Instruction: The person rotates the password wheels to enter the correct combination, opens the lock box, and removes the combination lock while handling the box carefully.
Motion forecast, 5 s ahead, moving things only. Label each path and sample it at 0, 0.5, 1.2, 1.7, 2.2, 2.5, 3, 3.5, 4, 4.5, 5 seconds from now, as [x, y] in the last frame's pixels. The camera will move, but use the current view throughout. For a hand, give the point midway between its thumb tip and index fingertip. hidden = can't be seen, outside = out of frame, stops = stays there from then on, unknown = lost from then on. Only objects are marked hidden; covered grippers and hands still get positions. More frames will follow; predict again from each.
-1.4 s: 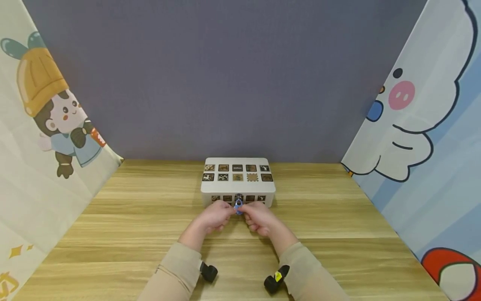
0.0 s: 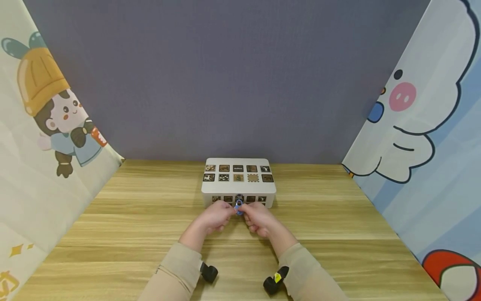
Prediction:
right hand: [239, 214] [239, 214] [246, 210] [245, 207] [246, 207] [246, 209] [243, 210] stops

